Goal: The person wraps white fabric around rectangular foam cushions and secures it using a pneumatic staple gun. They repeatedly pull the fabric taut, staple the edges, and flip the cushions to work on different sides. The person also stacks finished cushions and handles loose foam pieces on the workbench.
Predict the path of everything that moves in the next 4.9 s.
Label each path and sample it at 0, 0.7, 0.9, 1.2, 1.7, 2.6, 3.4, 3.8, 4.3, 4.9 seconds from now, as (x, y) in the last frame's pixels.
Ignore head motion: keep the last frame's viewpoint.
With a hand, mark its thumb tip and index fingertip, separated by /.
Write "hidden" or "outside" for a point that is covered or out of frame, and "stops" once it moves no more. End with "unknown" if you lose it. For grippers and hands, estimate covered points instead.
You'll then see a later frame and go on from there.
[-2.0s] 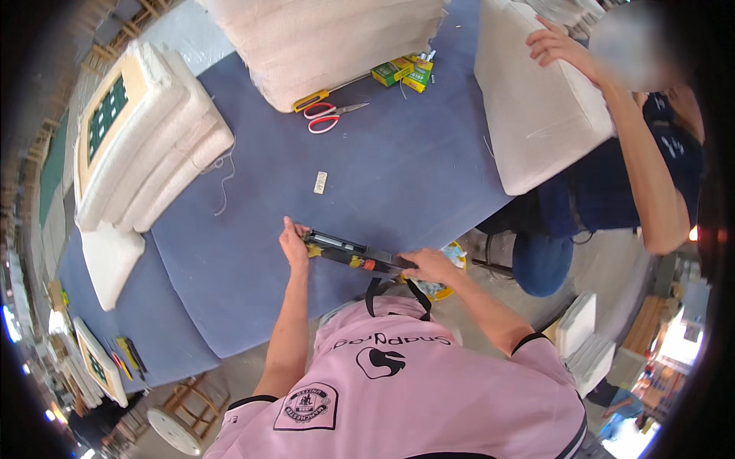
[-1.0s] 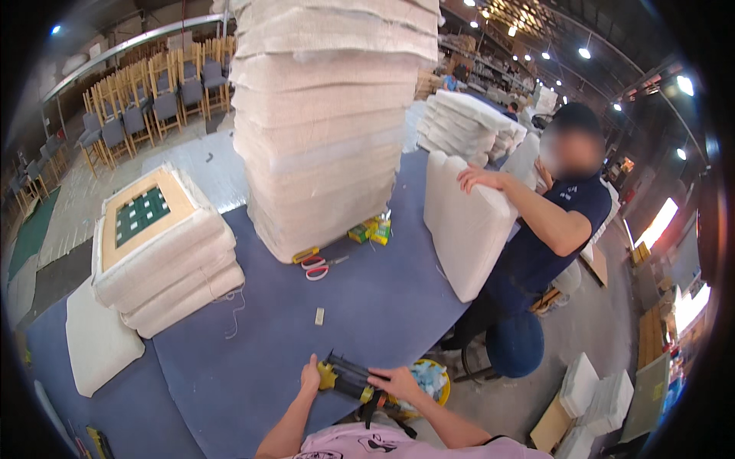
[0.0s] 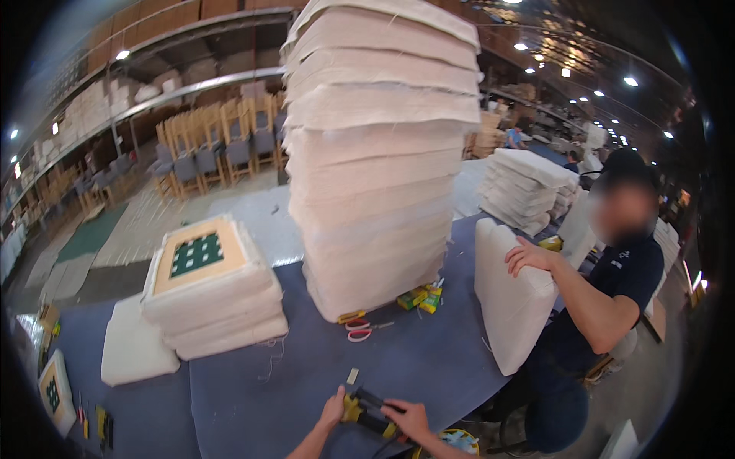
yellow and black pneumatic staple gun: (370, 415) (407, 392) stops
left hand: (343, 388)/(349, 399) (400, 457)/(400, 455) outside/(398, 457) (393, 457)/(389, 449) outside/(391, 456) (355, 432)/(363, 437) (352, 432)/(362, 436) (352, 434)/(361, 438) (257, 311)/(273, 312) (321, 11)/outside
right hand: (385, 409)/(388, 405) (418, 402)/(418, 398) (411, 444)/(411, 446) (402, 458)/(402, 456) (387, 456)/outside outside outside (410, 411)/(413, 410) (389, 415)/(391, 412) (422, 395)/(417, 400)

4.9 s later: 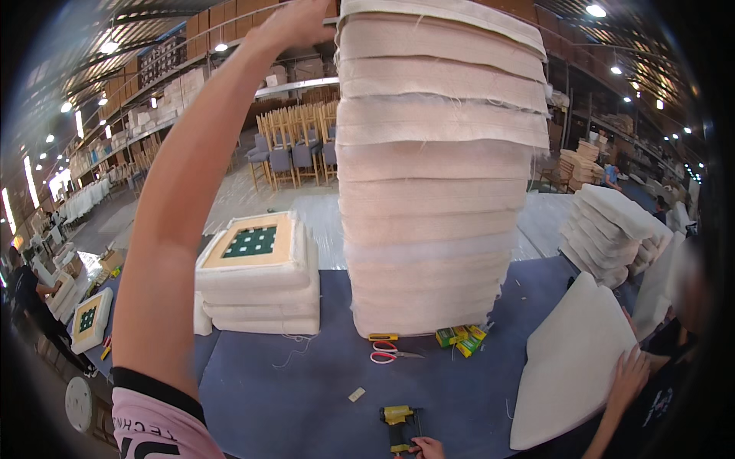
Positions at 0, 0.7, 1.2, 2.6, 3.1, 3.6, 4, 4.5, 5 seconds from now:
white fabric cushion with wooden frame and green webbing: (442, 14) (430, 36) (458, 12) (384, 132) (344, 78) (216, 235) (275, 371) stops
left hand: (337, 24)/outside (338, 14)/outside (350, 1)/outside (241, 177)/(252, 159) unknown
right hand: (415, 436)/(409, 439) (401, 445)/(397, 446) (417, 432)/(413, 431) (561, 89)/(549, 102) (516, 93)/(502, 87) (357, 286)/(335, 277) (344, 398)/(327, 397) outside outside

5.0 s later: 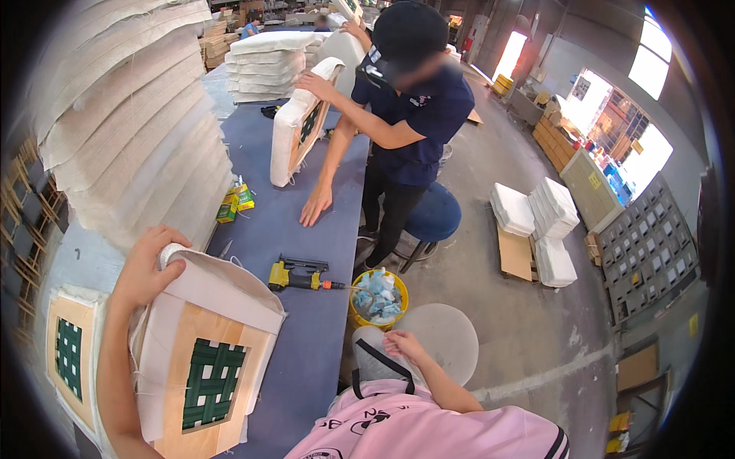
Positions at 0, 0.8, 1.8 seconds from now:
white fabric cushion with wooden frame and green webbing: (209, 356) (215, 363) (194, 350)
left hand: (181, 268)/(185, 248) (215, 273)/(179, 188) (146, 315)/(128, 287)
right hand: (388, 336)/(384, 337) (216, 225)/(214, 221) (229, 310)/(221, 312)

